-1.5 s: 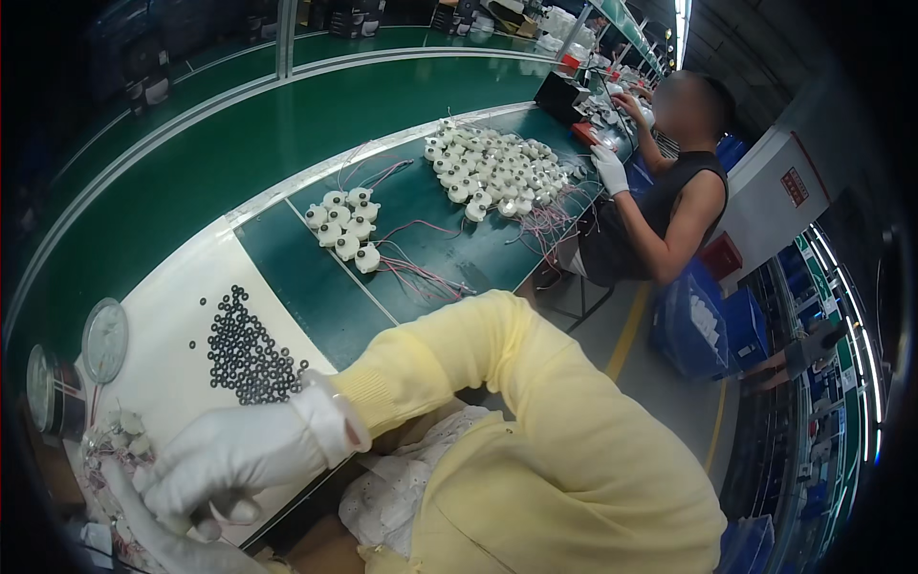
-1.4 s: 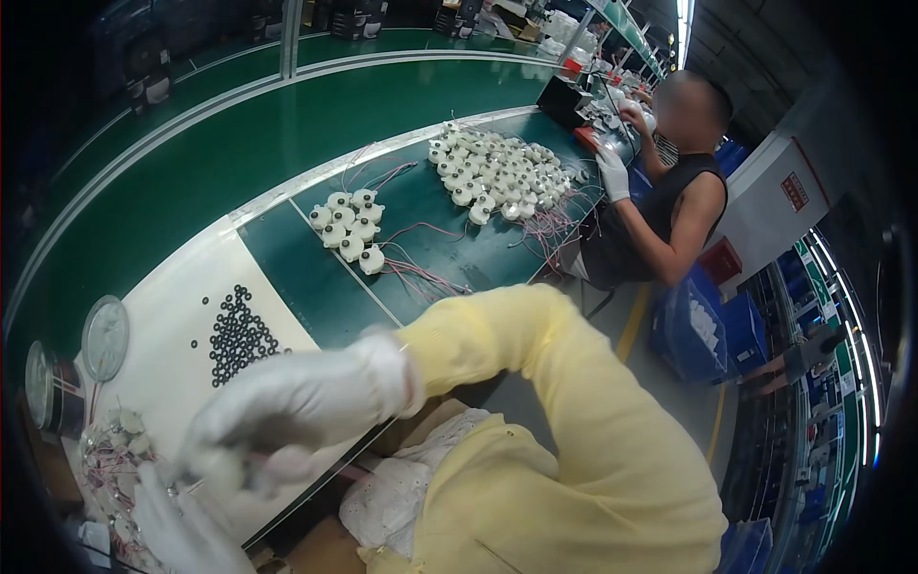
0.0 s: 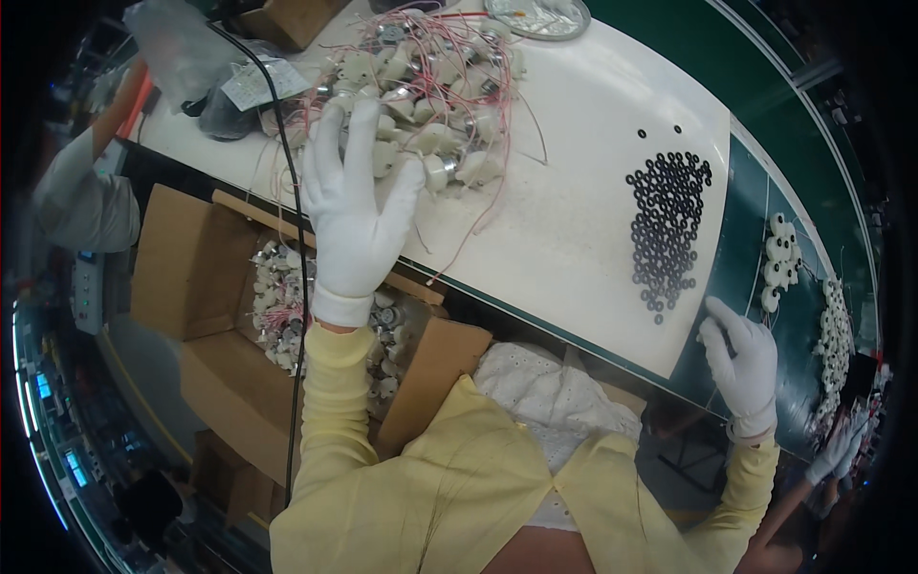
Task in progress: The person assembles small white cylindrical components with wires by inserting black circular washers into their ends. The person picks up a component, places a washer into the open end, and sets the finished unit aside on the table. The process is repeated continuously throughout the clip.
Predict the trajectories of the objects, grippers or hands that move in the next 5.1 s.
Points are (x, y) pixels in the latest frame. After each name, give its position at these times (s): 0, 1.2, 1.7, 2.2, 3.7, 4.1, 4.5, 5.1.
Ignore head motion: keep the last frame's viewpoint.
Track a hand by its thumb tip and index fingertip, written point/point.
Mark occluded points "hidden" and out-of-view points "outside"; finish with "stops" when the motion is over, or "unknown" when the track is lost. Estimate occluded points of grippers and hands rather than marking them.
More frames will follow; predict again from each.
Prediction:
clear plastic bag of black washers: (218, 79) (218, 79) (218, 79) (218, 79) (193, 73) stops
pile of white components with tangled pink wires: (413, 100) (431, 102) (426, 116) (438, 114) (417, 120) (423, 117) (430, 117) (445, 130)
left hand: (420, 168)/(379, 102) (492, 173)/(482, 90) (326, 117)/(291, 87) (354, 86)/(337, 56) (209, 85)/(198, 84) (321, 62)/(319, 32) (374, 48)/(391, 30) (520, 109)/(508, 100)
right hand: (706, 328)/(710, 304) (699, 321)/(702, 299) (705, 316)/(705, 296) (704, 315)/(706, 296) (703, 321)/(705, 300) (703, 320)/(705, 299) (699, 321)/(704, 299) (688, 316)/(695, 296)

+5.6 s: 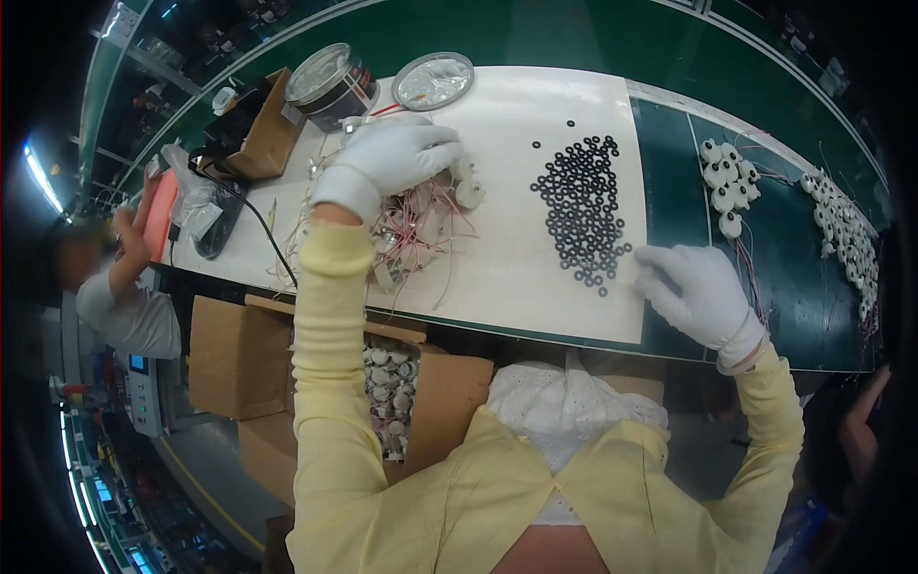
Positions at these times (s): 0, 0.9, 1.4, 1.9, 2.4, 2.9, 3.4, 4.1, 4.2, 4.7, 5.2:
pile of white components with tangled pink wires: (399, 204) (379, 197) stops
left hand: (451, 148)/(447, 136) (400, 258)/(392, 231) (396, 261)/(388, 231) (395, 261)/(389, 233) (399, 265)/(381, 236) (399, 272)/(391, 250) (389, 253)/(381, 237) (396, 256)/(383, 233) (395, 256)/(382, 234) (395, 256)/(380, 231) (408, 256)/(380, 226)
right hand: (643, 284)/(647, 261) (655, 295)/(659, 262) (645, 298)/(650, 264) (643, 303)/(649, 267) (639, 305)/(653, 254) (638, 307)/(652, 254) (643, 297)/(646, 256) (648, 292)/(645, 256) (647, 291)/(645, 255) (660, 276)/(667, 237) (655, 282)/(660, 247)

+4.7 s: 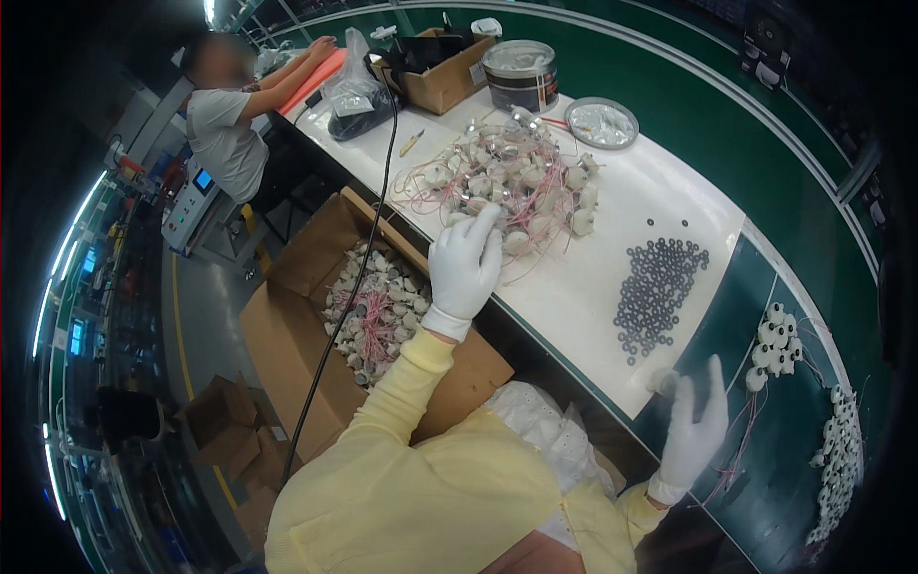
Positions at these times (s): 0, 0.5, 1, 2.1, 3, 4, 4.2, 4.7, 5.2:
white cylindrical component with wires: (667, 385) (669, 386) (666, 387) (665, 386) (665, 387) (653, 393) (649, 388) (640, 385) (673, 399)
white cylindrical component with wires: hidden hidden hidden hidden hidden hidden hidden (424, 174) (364, 132)
left hand: (496, 233)/(497, 207) (505, 240)/(500, 204) (513, 246)/(505, 203) (510, 249)/(499, 197) (505, 243)/(500, 208) (502, 261)/(509, 222) (491, 257)/(507, 224) (449, 166)/(411, 116) (366, 121)/(432, 75)
right hand: (679, 383)/(703, 357) (672, 385)/(693, 361) (673, 388)/(685, 370) (670, 390)/(681, 369) (669, 390)/(680, 372) (643, 404)/(669, 369) (631, 398)/(661, 360) (627, 383)/(651, 358) (665, 397)/(685, 377)

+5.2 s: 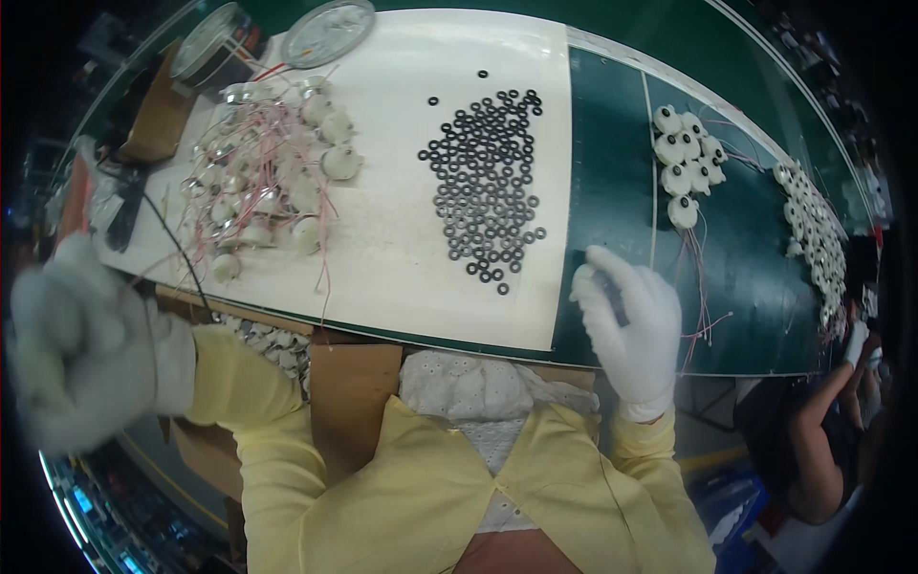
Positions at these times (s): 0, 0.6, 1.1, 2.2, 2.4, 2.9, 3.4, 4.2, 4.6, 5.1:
white cylindrical component with wires: (591, 284) (592, 246) (593, 247) (613, 256) (601, 249) (694, 229) (711, 220) (703, 209) stops
white cylindrical component with wires: (46, 370) hidden hidden hidden hidden hidden hidden (337, 293) (476, 407) (586, 286)
black circular washer: hidden (544, 234) (544, 234) (610, 245) (588, 239) (661, 225) (712, 216) hidden hidden hidden
left hand: (41, 355)/(41, 237) (385, 263)/(373, 211) (391, 273)/(389, 210) (385, 274)/(390, 213) (376, 275)/(386, 219) (369, 275)/(380, 221) (371, 275)/(380, 220) (367, 286)/(370, 227) (444, 417)/(457, 277) (472, 381)/(481, 312)
right hand: (580, 291)/(591, 257) (585, 261)/(594, 217) (591, 265)/(585, 216) (623, 257)/(622, 240) (650, 269)/(663, 233) (667, 240)/(689, 200) (713, 238)/(723, 220) (771, 269)/(770, 241) (454, 390)/(435, 312) (644, 291)/(574, 219)

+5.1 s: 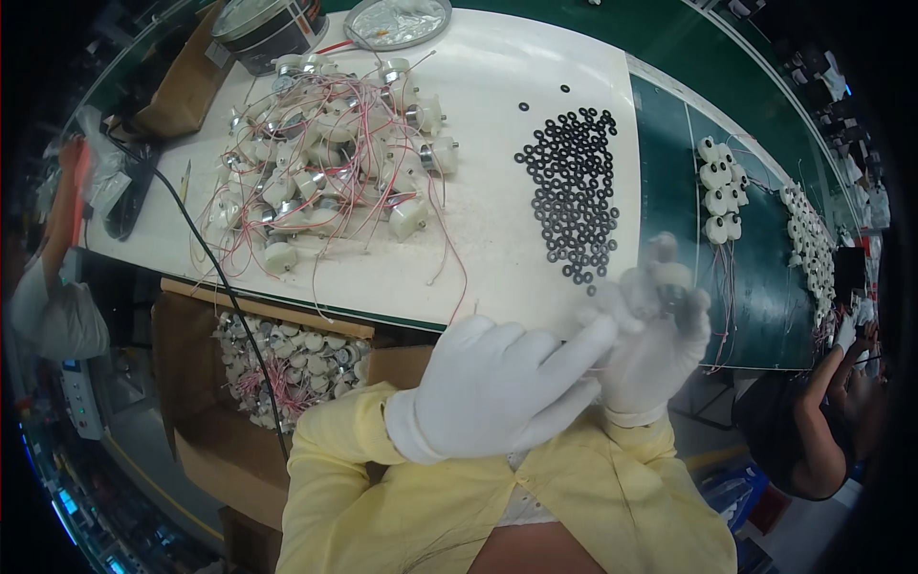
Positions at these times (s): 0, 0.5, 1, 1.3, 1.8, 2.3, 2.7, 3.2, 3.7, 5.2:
white cylindrical component with wires: (666, 287) (657, 322) (651, 277) (645, 255) (629, 253) (649, 282) (677, 247) (674, 300) (738, 229) (743, 218)
white cylindrical component with wires: hidden hidden (446, 255) (467, 271) (467, 277) (462, 280) (456, 275) (445, 268) (399, 256) (693, 335)
left hand: (566, 375)/(586, 310) (462, 191)/(474, 150) (451, 255)/(446, 201) (476, 267)/(470, 226) (481, 269)/(475, 228) (473, 272)/(472, 224) (468, 269)/(472, 224) (458, 264)/(458, 215) (401, 262)/(398, 207) (428, 127)/(421, 103)
right hand: (711, 291)/(656, 230) (614, 341)/(635, 323) (637, 278)/(648, 260) (641, 265)/(636, 229) (635, 258)/(618, 227) (651, 291)/(642, 272) (686, 274)/(666, 252) (663, 321)/(677, 283) (737, 251)/(742, 208) (727, 334)/(661, 280)

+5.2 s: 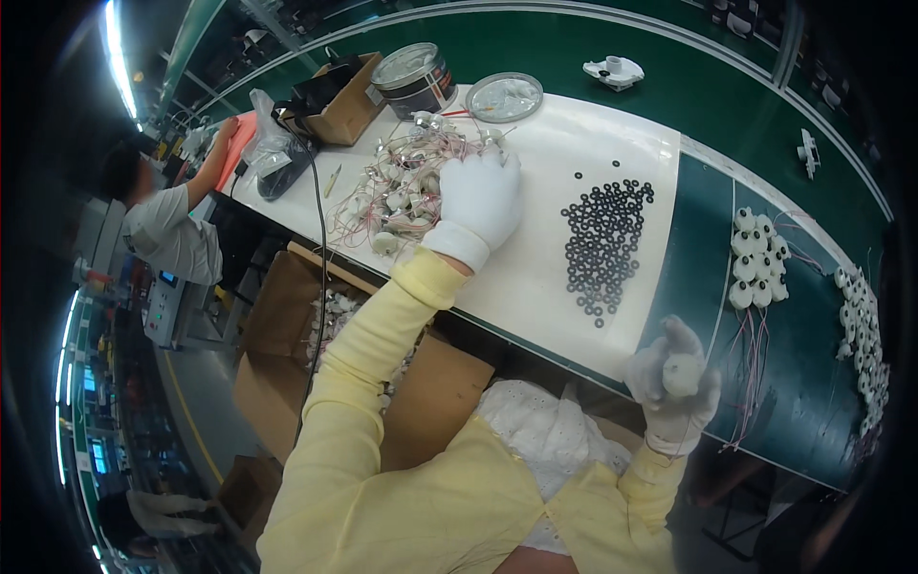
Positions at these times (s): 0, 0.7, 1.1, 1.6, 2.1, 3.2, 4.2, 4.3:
white cylindrical component with wires: (681, 375) (678, 320) (662, 307) (668, 312) (661, 331) (634, 357) (662, 327) (665, 323)
white cylindrical component with wires: hidden (531, 296) (529, 301) (526, 309) (524, 316) (523, 312) (514, 306) (512, 305)
left hand: (512, 184)/(510, 165) (539, 287)/(550, 245) (532, 308)/(546, 265) (536, 318)/(547, 272) (535, 318)/(547, 269) (530, 313)/(543, 267) (519, 306)/(538, 264) (521, 308)/(538, 263)
right hand: (718, 380)/(657, 317) (655, 329)/(677, 291) (657, 302)/(666, 290) (675, 298)/(673, 294) (665, 324)/(666, 307) (636, 358)/(643, 345) (607, 339)/(656, 251) (624, 343)/(677, 246)

